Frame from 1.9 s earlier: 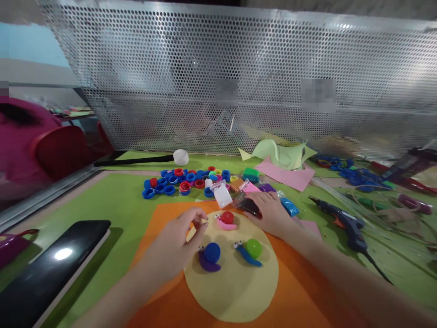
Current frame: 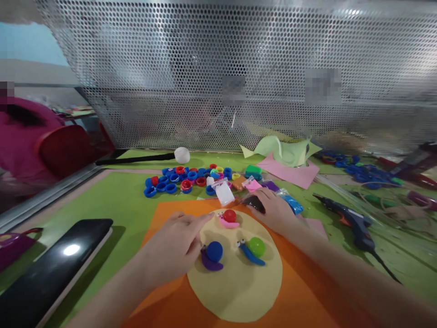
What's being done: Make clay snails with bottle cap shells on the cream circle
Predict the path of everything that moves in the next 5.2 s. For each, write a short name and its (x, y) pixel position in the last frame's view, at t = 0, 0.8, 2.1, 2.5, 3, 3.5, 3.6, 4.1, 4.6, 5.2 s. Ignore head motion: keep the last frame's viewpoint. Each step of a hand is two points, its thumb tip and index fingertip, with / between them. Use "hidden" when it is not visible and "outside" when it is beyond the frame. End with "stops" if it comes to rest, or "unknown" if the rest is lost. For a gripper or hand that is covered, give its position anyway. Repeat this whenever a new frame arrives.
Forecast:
left hand: (195, 236)/(213, 216) (192, 246)/(215, 225) (206, 239)/(207, 250) (207, 238)/(206, 249) (196, 221)/(197, 229) (199, 222)/(201, 231) (199, 223)/(201, 230) (198, 224)/(204, 226) (200, 226)/(205, 231) (198, 226)/(203, 231)
right hand: (250, 205)/(251, 195) (248, 206)/(251, 195) (264, 190)/(263, 184) (259, 190)/(259, 184) (269, 199)/(268, 192) (270, 205)/(273, 200) (270, 200)/(273, 196) (273, 196)/(269, 190) (280, 199)/(272, 191) (249, 208)/(251, 198)

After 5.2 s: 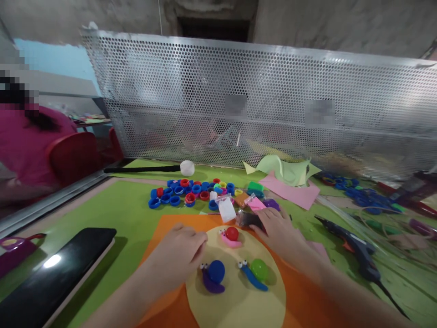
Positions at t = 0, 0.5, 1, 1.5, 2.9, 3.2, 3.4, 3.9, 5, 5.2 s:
pink clay packet: (255, 204) (255, 204) (256, 207) (261, 202) (238, 247) (244, 280) (241, 273) (238, 252) (241, 266) (237, 264)
left hand: (202, 242)/(205, 248) (202, 243)/(206, 247) (202, 244)/(204, 252) (204, 245)/(205, 256) (221, 247)/(218, 266) (232, 284)/(219, 295) (239, 299)/(223, 312) (226, 261)/(216, 280) (222, 261)/(231, 266) (220, 262)/(232, 268)
right hand: (252, 226)/(254, 216) (272, 215)/(261, 203) (266, 211)/(259, 203) (266, 207)/(264, 195) (244, 268)/(244, 265) (234, 284)/(242, 271) (236, 287)/(247, 287) (258, 262)/(257, 273) (239, 267)/(232, 246) (239, 268)/(231, 246)

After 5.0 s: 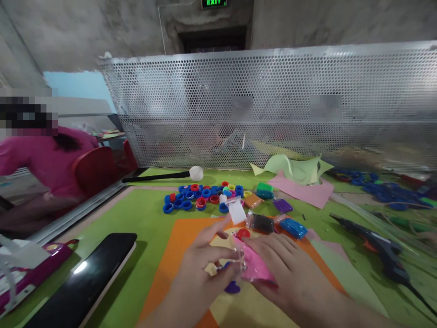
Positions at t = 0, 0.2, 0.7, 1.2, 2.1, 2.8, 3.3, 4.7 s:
pink clay packet: (255, 264) (251, 262) (249, 264) (249, 263) (260, 240) (263, 237) (272, 220) (270, 231)
left hand: (236, 260)/(244, 265) (234, 261)/(245, 267) (229, 267)/(240, 279) (231, 261)/(243, 276) (230, 245)/(239, 249) (223, 239)/(229, 248) (227, 244)/(228, 251) (230, 246)/(235, 250)
right hand: (252, 265)/(244, 245) (252, 266)/(244, 246) (251, 266)/(243, 249) (252, 269)/(245, 247) (260, 244)/(257, 224) (255, 242)/(259, 225) (264, 222)/(264, 219) (267, 216)/(254, 223)

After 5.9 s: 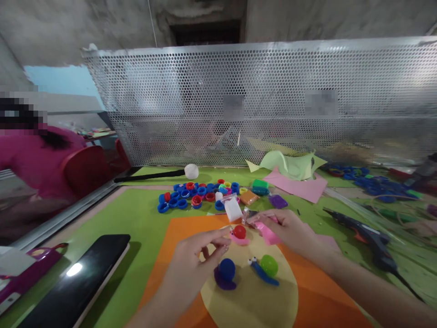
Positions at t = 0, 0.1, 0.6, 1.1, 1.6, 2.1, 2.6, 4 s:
left hand: (224, 245)/(231, 232) (223, 246)/(229, 229) (225, 246)/(228, 252) (226, 246)/(221, 220) (229, 245)/(225, 224) (236, 259)/(231, 232) (246, 262)/(238, 238) (242, 253)/(242, 241)
right hand: (258, 215)/(250, 224) (258, 215)/(251, 224) (262, 213)/(260, 198) (257, 218)/(259, 199) (252, 233)/(249, 214) (245, 260)/(239, 241) (244, 264)/(241, 253) (249, 265)/(245, 272)

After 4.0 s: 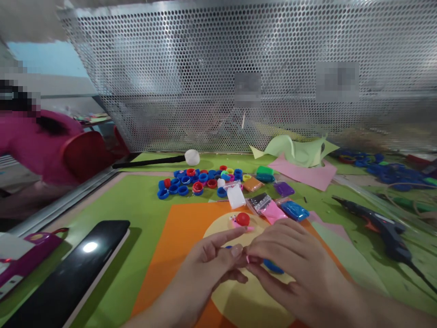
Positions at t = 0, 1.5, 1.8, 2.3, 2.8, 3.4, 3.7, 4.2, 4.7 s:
tiny pink clay piece: (248, 260) (246, 264) (247, 264) (251, 265) (250, 253) (262, 240) (265, 244) (261, 250) (249, 257)
left hand: (246, 244)/(246, 229) (254, 264)/(253, 245) (254, 264)/(253, 246) (252, 256)/(256, 248) (247, 244)/(251, 235) (226, 264)/(234, 211) (228, 265)/(236, 213) (217, 232)/(226, 210) (246, 251)/(233, 221)

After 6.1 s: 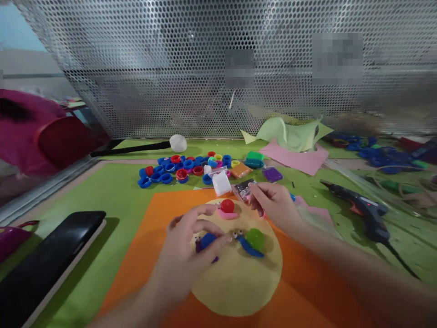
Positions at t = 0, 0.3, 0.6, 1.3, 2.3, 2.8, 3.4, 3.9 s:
tiny pink clay piece: (231, 237) (243, 232) (245, 234) (244, 237) hidden hidden hidden hidden
left hand: (229, 232)/(218, 215) (238, 229)/(233, 210) (238, 232)/(237, 211) (237, 234)/(237, 215) (230, 247)/(249, 219) (234, 237)/(254, 211) (234, 234)/(253, 210) (233, 240)/(249, 220)
right hand: (249, 185)/(253, 206) (247, 191)/(255, 211) (248, 192)/(256, 210) (248, 191)/(257, 211) (247, 193)/(257, 212) stops

